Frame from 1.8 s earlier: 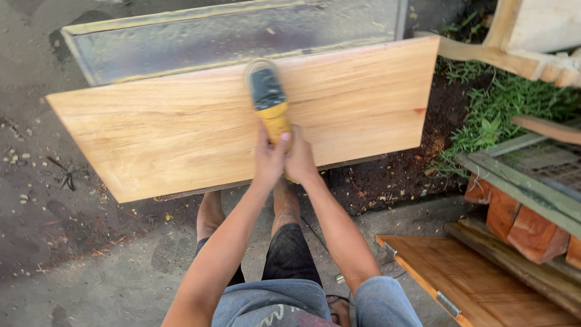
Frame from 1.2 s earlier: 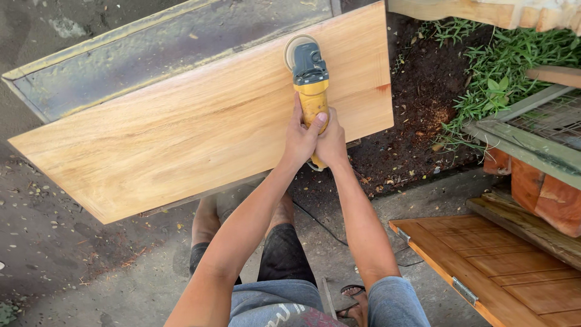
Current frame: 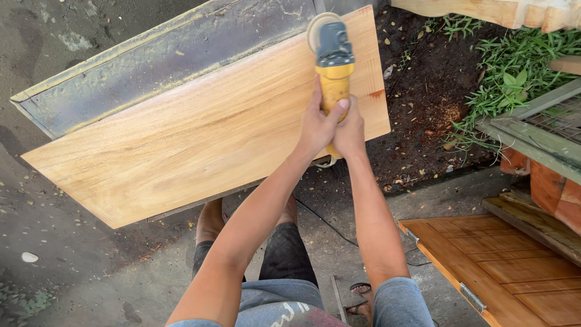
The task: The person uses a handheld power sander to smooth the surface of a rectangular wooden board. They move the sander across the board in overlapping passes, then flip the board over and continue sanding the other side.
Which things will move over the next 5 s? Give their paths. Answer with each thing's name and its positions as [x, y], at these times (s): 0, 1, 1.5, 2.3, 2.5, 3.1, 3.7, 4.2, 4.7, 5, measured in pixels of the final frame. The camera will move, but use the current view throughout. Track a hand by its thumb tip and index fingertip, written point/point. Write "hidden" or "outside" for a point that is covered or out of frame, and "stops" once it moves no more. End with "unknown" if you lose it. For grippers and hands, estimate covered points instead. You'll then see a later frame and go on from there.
yellow and gray power sander: [334, 74] [380, 81] [399, 121] [391, 120] [403, 109] [386, 111] [392, 136] [385, 113] [226, 162] [154, 204]
left hand: [348, 100]/[319, 73] [394, 108]/[365, 78] [396, 146]/[381, 109] [391, 145]/[375, 110] [396, 137]/[381, 102] [393, 139]/[369, 109] [399, 162]/[376, 131] [390, 139]/[363, 108] [236, 185]/[212, 164] [159, 230]/[152, 205]
right hand: [324, 110]/[340, 98] [366, 114]/[378, 107] [371, 143]/[383, 140] [369, 143]/[382, 138] [374, 137]/[384, 134] [371, 141]/[380, 134] [375, 161]/[387, 153] [370, 142]/[375, 137] [228, 191]/[241, 172] [166, 228]/[177, 211]

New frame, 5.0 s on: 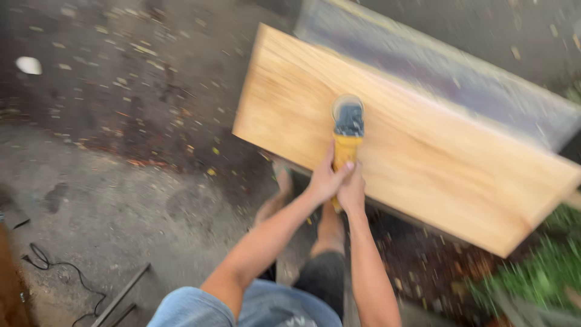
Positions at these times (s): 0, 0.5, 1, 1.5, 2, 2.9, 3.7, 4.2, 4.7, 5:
yellow and gray power sander: [348, 143] [261, 139] [227, 123] [331, 135] [248, 107] [411, 133] [425, 130] [471, 131] [336, 117] [255, 91]
left hand: [351, 166]/[334, 142] [258, 162]/[246, 140] [235, 145]/[225, 127] [330, 160]/[312, 131] [253, 128]/[238, 111] [414, 158]/[389, 130] [437, 151]/[409, 125] [475, 160]/[445, 131] [338, 145]/[316, 118] [257, 118]/[242, 96]
right hand: [338, 168]/[348, 161] [256, 165]/[270, 161] [228, 154]/[243, 144] [314, 163]/[326, 156] [245, 143]/[261, 130] [388, 160]/[406, 157] [412, 156]/[425, 150] [449, 158]/[455, 157] [323, 149]/[341, 140] [251, 125]/[269, 118]

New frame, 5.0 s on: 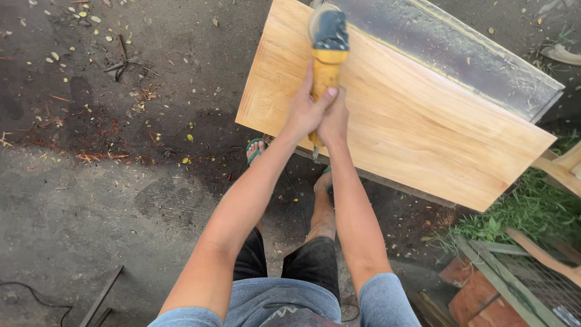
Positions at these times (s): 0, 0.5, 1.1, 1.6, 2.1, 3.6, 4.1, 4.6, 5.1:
yellow and gray power sander: [329, 59] [363, 76] [289, 86] [310, 84] [358, 113] [362, 114] [334, 127] [280, 138] [293, 146]
left hand: [333, 90]/[308, 61] [360, 107]/[342, 72] [294, 112]/[267, 82] [311, 114]/[289, 85] [361, 140]/[339, 109] [370, 138]/[346, 111] [341, 151]/[315, 127] [289, 159]/[267, 136] [297, 167]/[277, 144]
right hand: [315, 95]/[329, 91] [342, 110]/[347, 102] [272, 118]/[291, 105] [291, 111]/[306, 101] [340, 138]/[352, 132] [352, 141]/[363, 132] [322, 155]/[338, 144] [271, 164]/[288, 146] [280, 171]/[295, 157]

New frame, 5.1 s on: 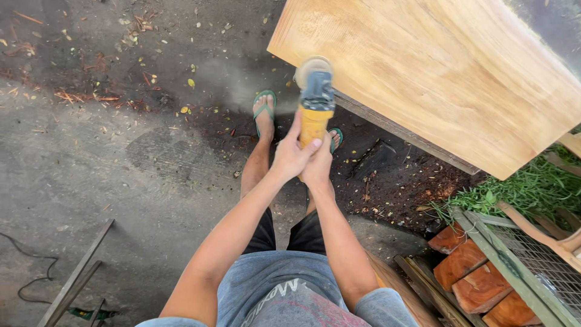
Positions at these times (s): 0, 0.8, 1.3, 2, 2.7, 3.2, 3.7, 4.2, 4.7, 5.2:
yellow and gray power sander: [316, 116] [377, 152] [368, 136] [325, 109] [413, 164] [425, 169] [404, 146] [301, 94] [331, 106] [419, 150]
left hand: [318, 141]/[297, 110] [374, 175]/[361, 142] [371, 162]/[358, 126] [332, 135]/[316, 102] [409, 183]/[408, 153] [429, 189]/[417, 160] [406, 170]/[394, 138] [311, 118]/[292, 91] [336, 130]/[318, 102] [424, 173]/[410, 141]
right hand: [297, 142]/[315, 128] [355, 170]/[372, 161] [346, 157]/[362, 147] [311, 135]/[332, 121] [391, 175]/[401, 170] [406, 182]/[413, 177] [382, 165]/[396, 156] [290, 127]/[313, 106] [314, 135]/[337, 120] [394, 167]/[407, 161]

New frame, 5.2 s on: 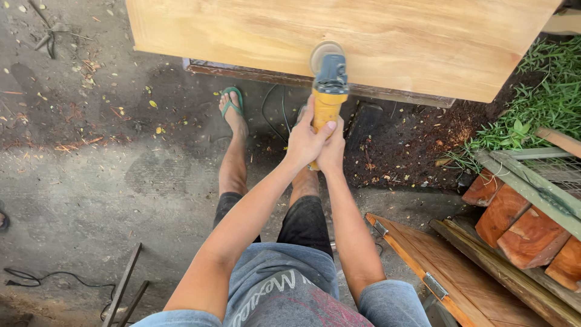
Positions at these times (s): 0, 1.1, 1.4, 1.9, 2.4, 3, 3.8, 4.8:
yellow and gray power sander: [329, 99] [104, 79] [147, 82] [225, 83] [325, 91] [212, 92] [318, 95] [176, 61]
left hand: [335, 123]/[310, 92] [119, 105]/[104, 84] [151, 102]/[132, 77] [234, 109]/[217, 83] [321, 118]/[302, 84] [227, 114]/[212, 89] [318, 115]/[297, 90] [173, 84]/[154, 65]
right hand: [313, 129]/[330, 116] [118, 117]/[133, 90] [140, 116]/[157, 94] [214, 115]/[235, 92] [301, 117]/[313, 109] [215, 126]/[233, 100] [300, 120]/[313, 113] [184, 96]/[195, 82]

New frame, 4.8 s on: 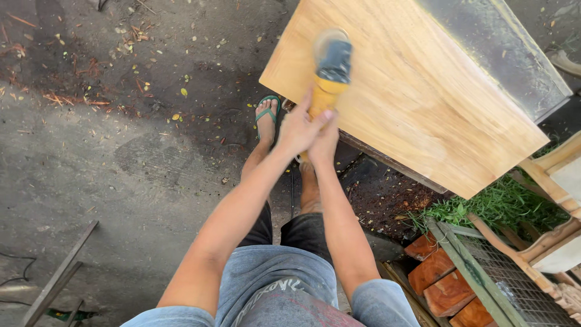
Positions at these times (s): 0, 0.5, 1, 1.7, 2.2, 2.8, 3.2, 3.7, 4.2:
yellow and gray power sander: [330, 87] [377, 117] [435, 135] [291, 56] [407, 133] [397, 138] [315, 107] [289, 102] [286, 100]
left hand: [331, 111]/[307, 81] [378, 144]/[356, 113] [425, 157]/[418, 125] [304, 83]/[284, 60] [406, 156]/[386, 128] [400, 158]/[382, 129] [324, 128]/[305, 103] [297, 121]/[276, 97] [297, 123]/[280, 102]
right hand: [312, 116]/[323, 107] [354, 140]/[372, 133] [416, 154]/[404, 141] [284, 93]/[306, 76] [386, 152]/[400, 145] [375, 155]/[383, 150] [301, 136]/[319, 119] [277, 128]/[293, 110] [282, 130]/[299, 108]

